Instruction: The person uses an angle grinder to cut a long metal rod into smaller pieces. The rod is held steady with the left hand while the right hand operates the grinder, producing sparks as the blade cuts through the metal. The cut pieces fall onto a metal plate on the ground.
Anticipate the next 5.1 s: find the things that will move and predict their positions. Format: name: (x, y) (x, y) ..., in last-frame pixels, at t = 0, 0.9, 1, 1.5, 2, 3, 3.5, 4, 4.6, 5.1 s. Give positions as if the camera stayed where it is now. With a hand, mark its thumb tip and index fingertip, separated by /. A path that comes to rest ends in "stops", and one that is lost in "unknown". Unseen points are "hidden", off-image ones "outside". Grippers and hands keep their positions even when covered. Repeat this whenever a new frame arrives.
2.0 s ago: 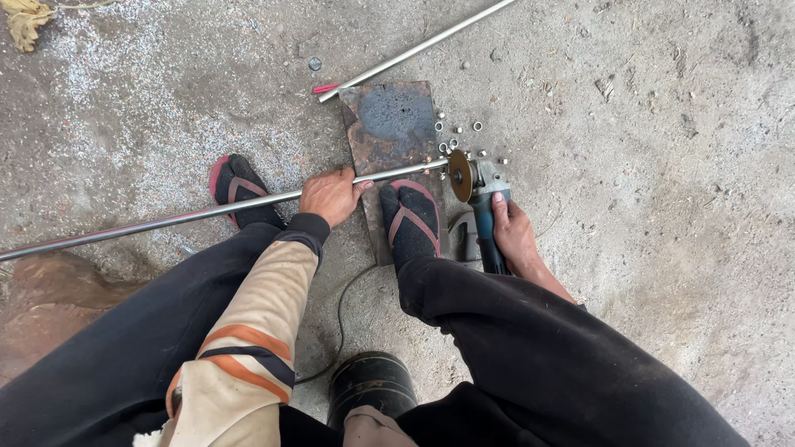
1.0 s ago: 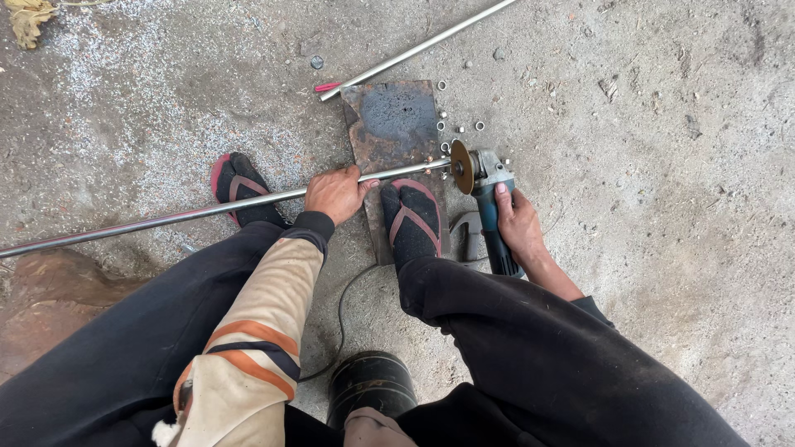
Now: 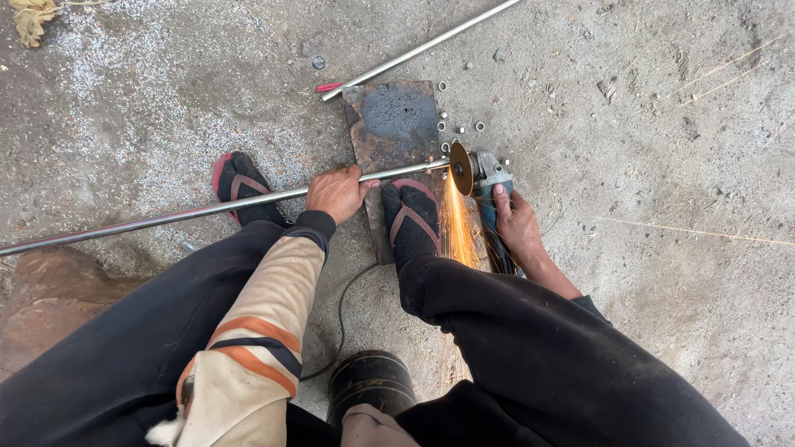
left hand: (375, 182)/(352, 181) (372, 181)/(353, 179) (371, 180)/(354, 179) (370, 182)/(354, 182) (344, 181)/(328, 188) (346, 186)/(334, 182) (346, 181)/(330, 185) (349, 185)/(334, 183) (349, 181)/(332, 185) (351, 188)/(335, 185)

